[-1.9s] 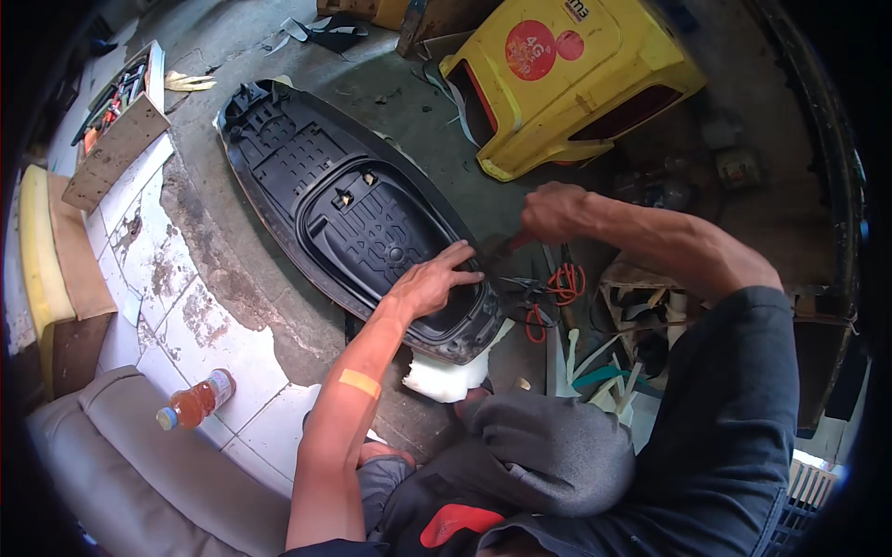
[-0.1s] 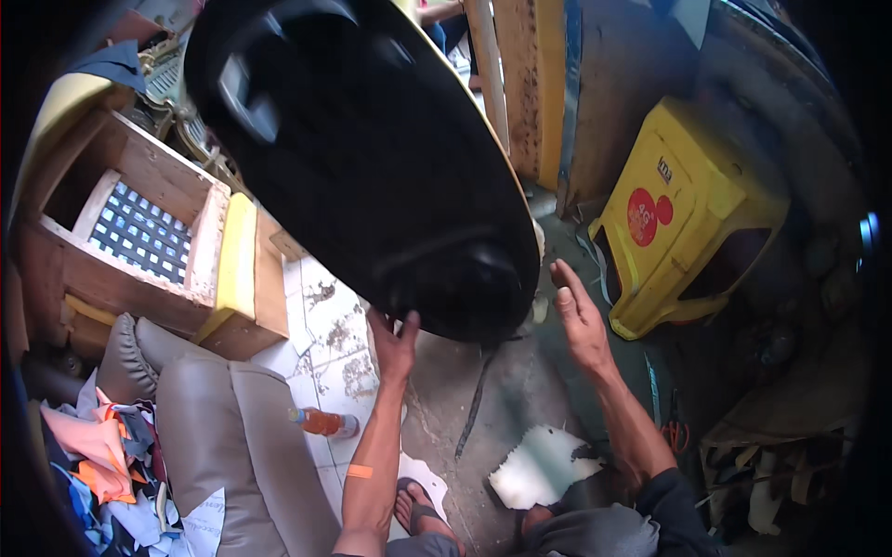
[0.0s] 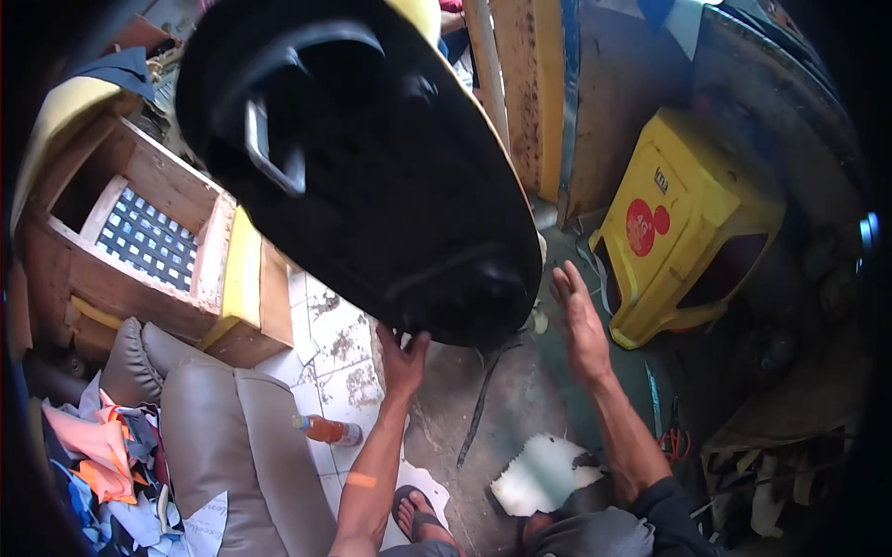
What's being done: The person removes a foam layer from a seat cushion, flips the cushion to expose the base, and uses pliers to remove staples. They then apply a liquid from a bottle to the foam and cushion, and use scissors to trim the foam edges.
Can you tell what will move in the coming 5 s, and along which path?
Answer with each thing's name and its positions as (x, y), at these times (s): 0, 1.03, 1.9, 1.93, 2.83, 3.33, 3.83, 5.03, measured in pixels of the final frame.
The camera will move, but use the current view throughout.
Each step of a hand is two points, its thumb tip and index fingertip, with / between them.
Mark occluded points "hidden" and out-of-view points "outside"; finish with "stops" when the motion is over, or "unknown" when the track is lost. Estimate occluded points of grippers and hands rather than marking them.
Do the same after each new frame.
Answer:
motorcycle seat with yellow foam and black base: (362, 174) (293, 379) (518, 340) (519, 339) (531, 326) (531, 326) (515, 311) (463, 317)
ragged white foam sheet: (544, 476) (544, 476) (544, 476) (544, 476) (544, 476) (544, 476) (544, 476) (551, 422)
left hand: (426, 335)/(386, 312) (353, 367)/(342, 347) (486, 380)/(484, 349) (502, 391)/(499, 360) (537, 439)/(573, 427) (555, 422)/(579, 410) (501, 372)/(495, 377) (507, 437)/(508, 433)
right hand: (576, 295)/(568, 265) (509, 354)/(498, 310) (564, 370)/(579, 362) (560, 378)/(575, 371) (617, 421)/(611, 419) (601, 412)/(598, 408) (571, 367)/(587, 361) (557, 507)/(566, 479)

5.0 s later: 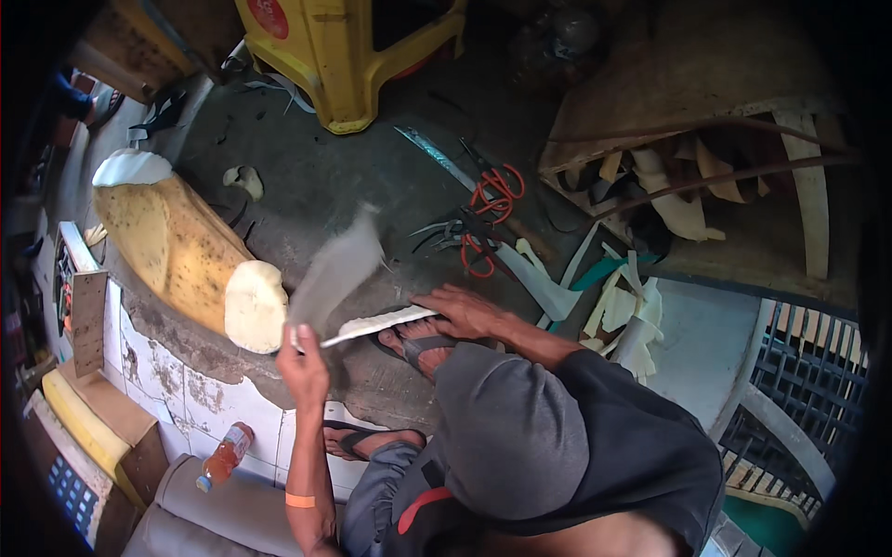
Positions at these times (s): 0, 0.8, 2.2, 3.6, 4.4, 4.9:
ragged white foam sheet: (334, 272) (421, 213) hidden hidden (614, 306) (608, 299)
narrow tapered foam strip: hidden (550, 303) (309, 321) (248, 362) (449, 344) (350, 408)
left hand: (308, 326)/(310, 317) (394, 248)/(406, 240) (277, 363)/(279, 351) (285, 345)/(278, 356) (247, 345)/(244, 327) outside
right hand: (432, 332)/(415, 299) (561, 269)/(580, 270) (328, 318)/(313, 301) (294, 303)/(280, 303) (492, 328)/(508, 330) (615, 295)/(640, 276)

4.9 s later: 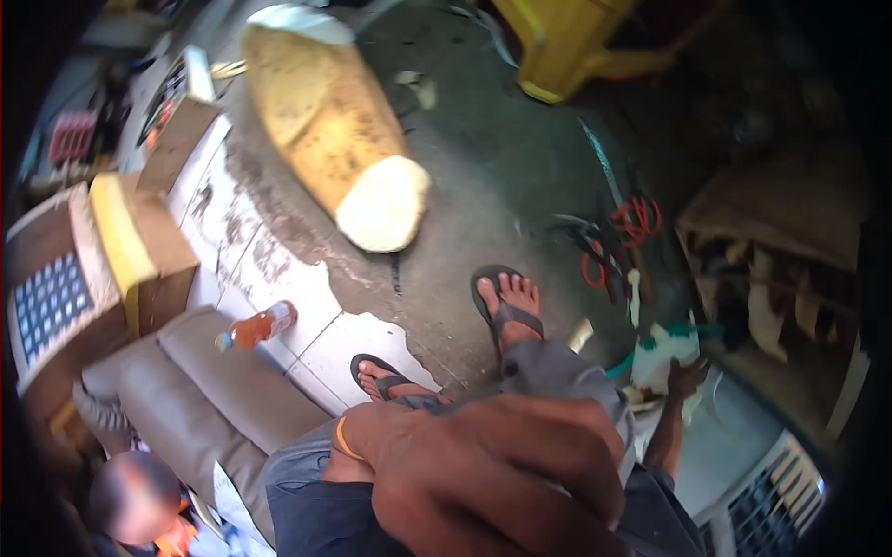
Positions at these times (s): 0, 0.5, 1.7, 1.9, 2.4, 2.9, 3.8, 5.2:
ragged white foam sheet: (661, 359) (529, 304) (365, 264) (373, 261) (375, 248) (376, 241) (516, 159) (514, 187)
plastic bottle of amber glue with blue cap: (258, 327) (258, 327) (258, 327) (258, 327) (258, 327) (258, 327) (258, 327) (381, 241)
small foam glue applicator: (634, 295) (634, 295) (634, 295) (634, 295) (634, 295) (634, 295) (634, 295) (646, 269)
left hand: outside (517, 291)/(500, 238) (381, 253)/(347, 241) (420, 238)/(381, 214) (427, 238)/(380, 212) (430, 233)/(381, 210) (281, 327)/(272, 364) (388, 245)/(366, 211)
right hand: (668, 359)/(696, 352) (562, 283)/(558, 262) (417, 229)/(428, 214) (416, 230)/(426, 214) (419, 227)/(428, 208) (422, 225)/(430, 207) (582, 172)/(585, 162) (629, 279)/(636, 265)

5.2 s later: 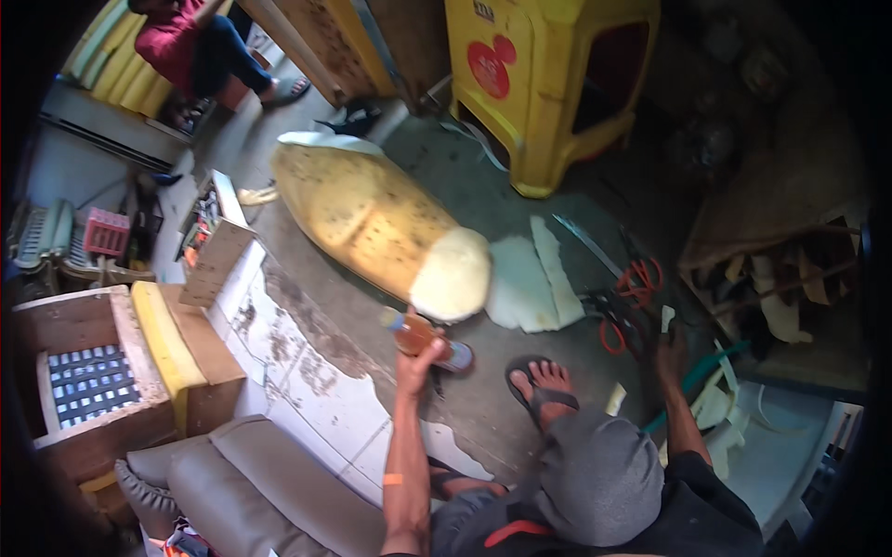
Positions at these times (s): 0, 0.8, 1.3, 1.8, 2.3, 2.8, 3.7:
small foam glue applicator: (668, 319) (476, 310) (475, 314) (498, 264) (467, 284) (500, 259) (471, 279)
left hand: (433, 344)/(410, 317) (432, 360)/(408, 348) (447, 362)/(426, 347) (422, 335)/(414, 316) (432, 323)/(424, 308) (436, 327)/(428, 308) (456, 343)/(437, 317)
right hand: (656, 334)/(660, 319) (481, 314)/(477, 307) (481, 319)/(477, 314) (503, 267)/(499, 273) (474, 284)/(475, 281) (496, 271)/(495, 265) (476, 279)/(474, 279)

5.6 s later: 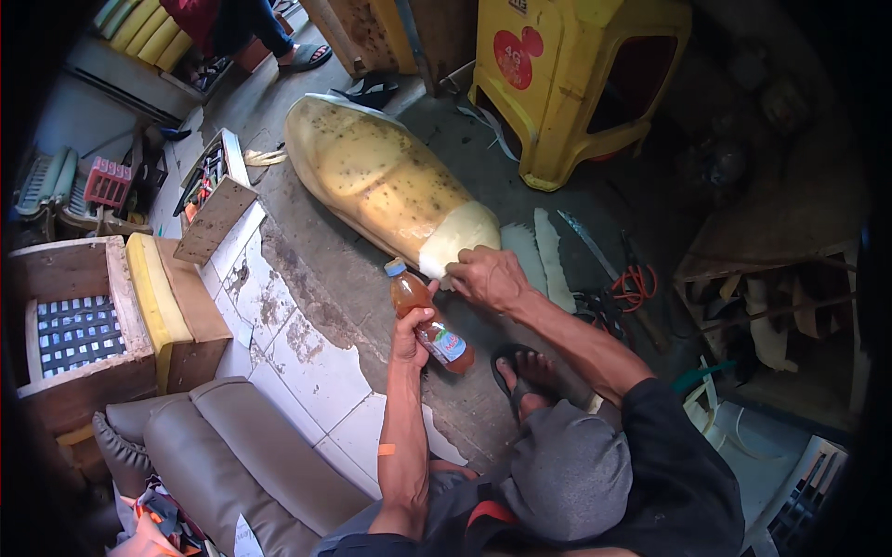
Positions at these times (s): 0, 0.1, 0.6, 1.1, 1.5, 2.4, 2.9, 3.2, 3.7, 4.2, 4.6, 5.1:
ragged white foam sheet: (525, 255) (525, 255) (525, 255) (525, 255) (525, 255) (525, 255) (525, 255) (525, 255) (562, 265) (700, 427) (707, 455) (707, 455)
plastic bottle of amber glue with blue cap: (429, 319) (425, 319) (430, 318) (441, 320) (446, 320) (440, 318) (447, 320) (384, 319) (370, 321) (340, 308) (333, 314) (342, 305)
small foam glue applicator: (449, 278) (460, 280) (471, 290) (476, 273) (474, 277) (488, 275) (469, 280) (569, 289) (546, 277) hidden hidden hidden
left hand: (427, 313)/(426, 287) (425, 313)/(427, 286) (427, 314)/(425, 286) (447, 326)/(440, 300) (449, 326)/(442, 301) (442, 320)/(437, 304) (451, 323)/(444, 302) (394, 317)/(381, 298) (370, 320)/(354, 305) (345, 298)/(329, 281) (335, 305)/(318, 288) (334, 290)/(326, 282)
right hand: (458, 288)/(463, 284) (470, 289)/(477, 285) (485, 287)/(487, 288) (484, 267)/(480, 273) (479, 277)/(477, 280) (495, 264)/(495, 262) (478, 278)/(478, 272) (567, 294)/(564, 285) (544, 321)/(551, 281) (689, 499)/(695, 479) (686, 411)/(711, 396) (669, 427)/(687, 415)

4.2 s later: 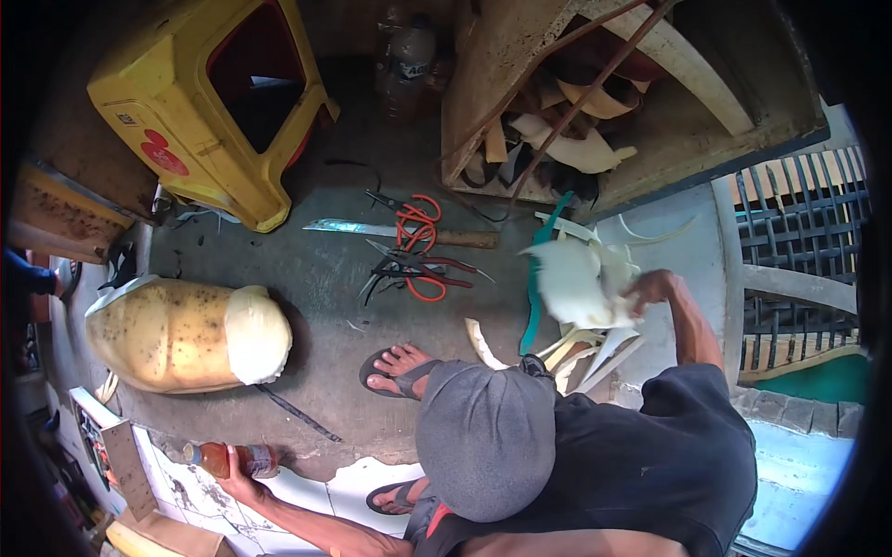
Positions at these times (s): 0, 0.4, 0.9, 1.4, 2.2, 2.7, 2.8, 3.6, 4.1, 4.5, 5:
ragged white foam sheet: (574, 281) (605, 295) stops
small foam glue applicator: hidden hidden hidden (592, 249) (593, 243) (395, 268) (346, 273) (297, 327) (286, 268) (277, 272) (288, 262)
long cream foam strip with a wide end: hidden hidden (563, 228) (563, 228) (565, 231) (348, 284) (303, 285) (264, 350) (282, 340) (273, 335) (287, 321)
left hand: (231, 446)/(213, 443) (231, 457)/(213, 455) (219, 448)/(212, 446) (220, 448)/(210, 446) (224, 439)/(216, 437) (231, 444)/(222, 461) (242, 442)/(232, 457) (290, 395)/(283, 389) (280, 370)/(275, 366) (278, 368)/(264, 365) (284, 361)/(278, 354)
right hand: (638, 318)/(627, 298) (562, 262)/(574, 231) (559, 288)/(567, 264) (595, 263)/(600, 235) (586, 258)/(596, 232) (408, 302)/(399, 259) (365, 305)/(351, 262) (317, 364)/(294, 316) (279, 313)/(288, 261) (276, 311)/(277, 261) (286, 306)/(283, 261)

